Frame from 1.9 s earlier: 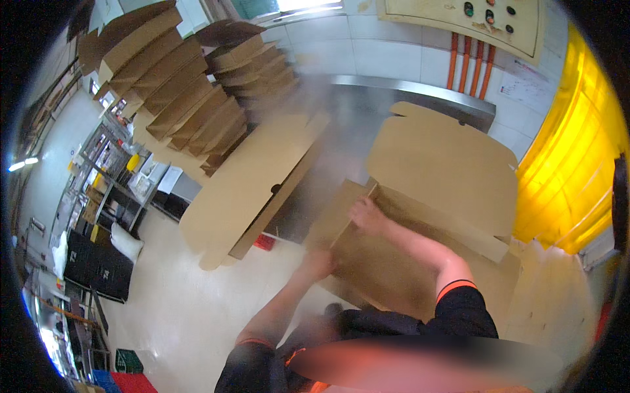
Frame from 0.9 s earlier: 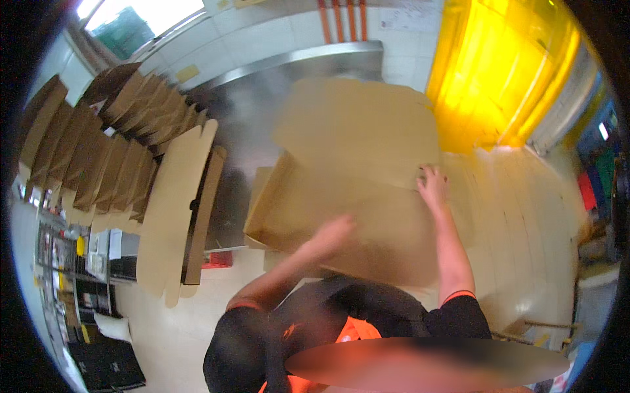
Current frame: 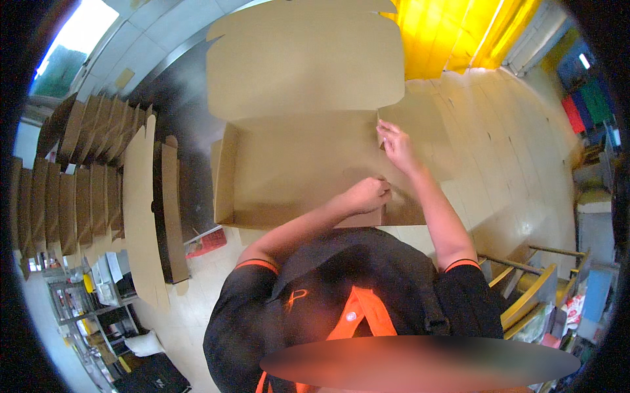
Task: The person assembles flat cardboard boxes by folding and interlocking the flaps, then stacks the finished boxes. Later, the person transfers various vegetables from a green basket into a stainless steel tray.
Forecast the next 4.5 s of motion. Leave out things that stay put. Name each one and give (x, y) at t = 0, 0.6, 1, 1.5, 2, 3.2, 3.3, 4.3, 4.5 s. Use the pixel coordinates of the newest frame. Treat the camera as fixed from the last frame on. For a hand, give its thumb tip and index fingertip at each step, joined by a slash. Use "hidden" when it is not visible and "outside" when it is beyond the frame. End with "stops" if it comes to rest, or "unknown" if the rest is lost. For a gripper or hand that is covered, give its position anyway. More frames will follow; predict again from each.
brown cardboard box: (305, 133) (303, 130) (305, 131) (306, 129) (309, 130) (325, 118) (326, 115) (171, 174) (140, 196)
left hand: (390, 198)/(386, 192) (387, 194)/(381, 158) (389, 196)/(376, 159) (385, 189)/(381, 159) (365, 161)/(353, 167) (218, 78)/(222, 82) (217, 77)/(226, 77) (98, 291)/(82, 274) (110, 293)/(99, 281)
right hand: (385, 140)/(378, 127) (391, 137)/(382, 125) (421, 155)/(430, 144) (387, 139)/(378, 122) (378, 144)/(358, 139) (386, 206)/(392, 194) (386, 207)/(392, 198) (202, 67)/(211, 58) (192, 108)/(198, 93)

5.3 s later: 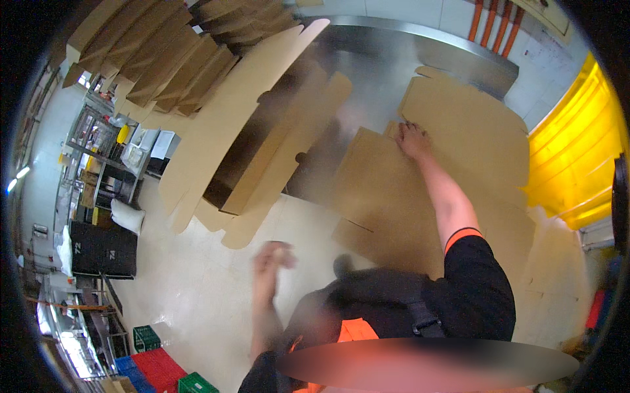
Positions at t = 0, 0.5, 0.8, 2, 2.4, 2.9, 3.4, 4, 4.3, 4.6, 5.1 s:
brown cardboard box: (433, 187) (434, 184) (436, 185) (448, 198) (451, 190) (452, 183) (460, 185) (451, 183) (440, 182) (444, 187) (448, 192)
left hand: (281, 251)/(288, 253) (364, 259)/(366, 260) (361, 260)/(360, 263) (369, 222)/(365, 222) (353, 179)/(344, 170) (355, 174)/(341, 166) (400, 213)/(405, 191) (377, 204)/(379, 204) (358, 200)/(361, 198) (362, 219)/(364, 212) (370, 212)/(374, 193)
right hand: (395, 137)/(402, 124) (392, 126)/(403, 118) (408, 138)/(414, 123) (381, 201)/(387, 155) (383, 206)/(389, 161) (382, 210)/(388, 162) (384, 204)/(391, 175) (401, 166)/(397, 149) (385, 158)/(383, 146) (367, 192)/(361, 181) (486, 204)/(506, 196)

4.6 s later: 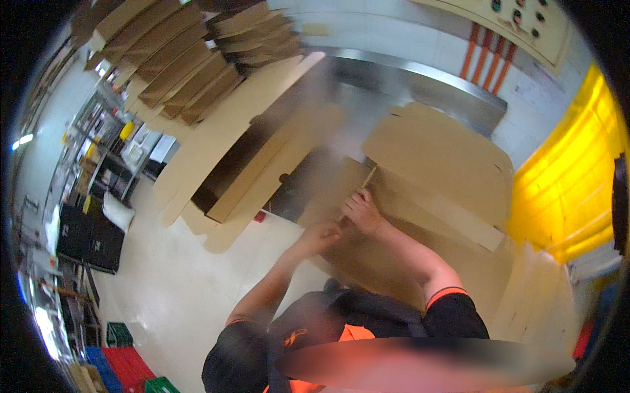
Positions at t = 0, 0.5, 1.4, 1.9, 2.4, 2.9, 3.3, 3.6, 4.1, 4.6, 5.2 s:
brown cardboard box: (418, 216) (414, 218) (425, 216) (421, 216) (422, 215) (425, 217) (422, 211) (420, 211) (428, 210) (432, 212) (447, 157)
left hand: (338, 242)/(341, 235) (347, 236)/(352, 218) (435, 319)/(440, 312) (437, 306)/(452, 282) (434, 311)/(450, 283) (435, 312)/(453, 284) (432, 272)/(441, 265) (444, 303)/(423, 297) (454, 302)/(447, 296) (392, 117)/(384, 119) (367, 49)/(379, 47)
right hand: (347, 218)/(342, 207) (465, 236)/(486, 229) (465, 275)/(470, 258) (468, 277)/(470, 259) (472, 291)/(485, 283) (485, 286)/(489, 269) (461, 271)/(451, 256) (459, 273)/(456, 268) (474, 270)/(477, 256) (433, 314)/(434, 313) (475, 270)/(482, 262)

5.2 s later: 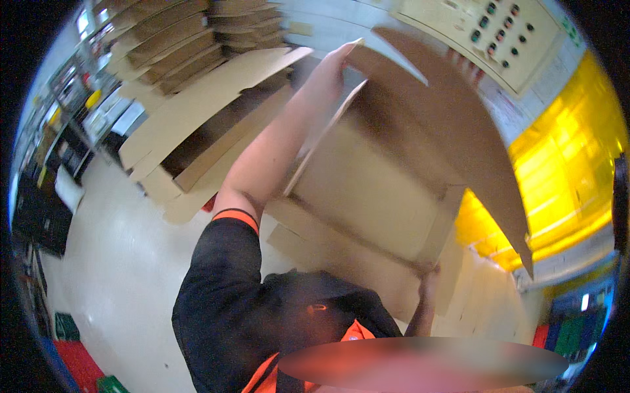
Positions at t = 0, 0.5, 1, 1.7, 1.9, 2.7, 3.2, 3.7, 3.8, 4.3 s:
brown cardboard box: (404, 157) (269, 83) (219, 112) (221, 95) stops
brown cardboard box: (354, 265) (354, 265) (354, 265) (354, 265) (378, 144) (382, 203) (379, 209) (386, 213) (390, 212) (415, 230)
left hand: (357, 49)/(366, 51) (114, 50)/(118, 23) (110, 128)/(115, 123) (236, 248)/(240, 247) (271, 261)/(275, 272) (291, 261)/(290, 272) (302, 251)/(298, 245) (311, 229)/(312, 223) (310, 229)/(311, 221) (280, 192)/(274, 187)
right hand: (425, 263)/(432, 257) (417, 102)/(406, 97) (310, 192)/(313, 175) (337, 167)/(345, 158) (335, 156)/(345, 151) (346, 192)/(346, 173) (339, 200)/(344, 173) (321, 215)/(333, 174) (319, 218)/(331, 179) (300, 216)/(315, 176)

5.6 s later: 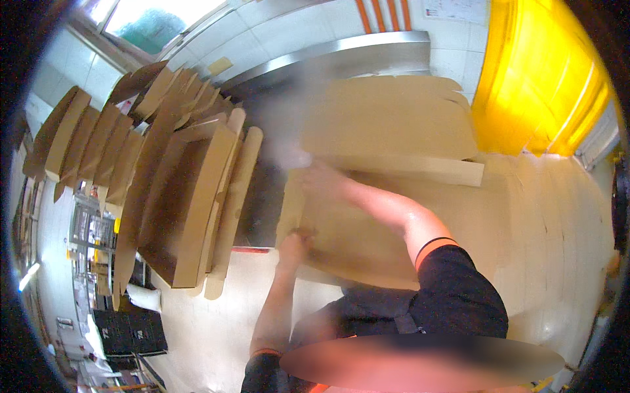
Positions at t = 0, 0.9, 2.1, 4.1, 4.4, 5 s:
brown cardboard box: (389, 187) (379, 191) (381, 191) (380, 192) (386, 183) (400, 122)
left hand: (313, 237)/(310, 234) (300, 244)/(294, 241) (437, 275)/(444, 236) (433, 244)/(427, 239) (297, 113)/(296, 129) (253, 64)/(246, 38)
right hand: (314, 191)/(302, 183) (317, 204)/(313, 184) (459, 215)/(450, 196) (456, 231)/(458, 213) (442, 278)/(449, 270) (486, 227)/(488, 213)

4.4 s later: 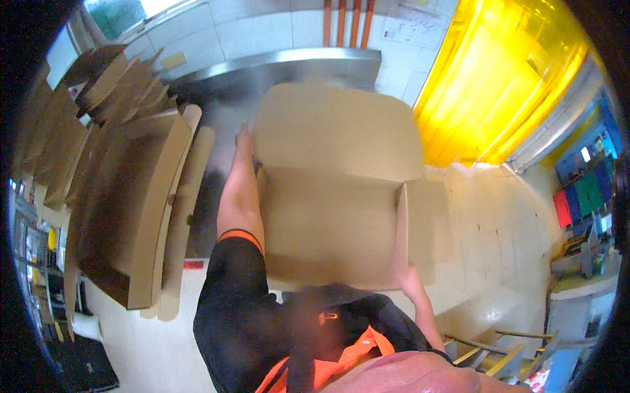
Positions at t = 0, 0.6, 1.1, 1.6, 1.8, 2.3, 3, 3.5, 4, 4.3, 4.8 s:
brown cardboard box: (333, 189) (363, 128) (185, 71) (94, 217) (101, 213) (85, 205) stops
brown cardboard box: hidden (293, 263) (293, 263) (293, 263) (293, 263) (293, 263) (297, 194) (294, 197) (309, 186) (321, 189) (308, 209)
left hand: (244, 118)/(240, 135) (262, 48)/(250, 23) unknown
right hand: (393, 274)/(397, 266) (432, 222)/(431, 211) (356, 40)/(336, 41) (151, 179)/(130, 135) (147, 223)/(123, 189) (274, 189)/(271, 168) (257, 165)/(262, 149) (266, 157)/(272, 147) (279, 159)/(280, 147) (286, 193)/(279, 175) (281, 227)/(270, 191)

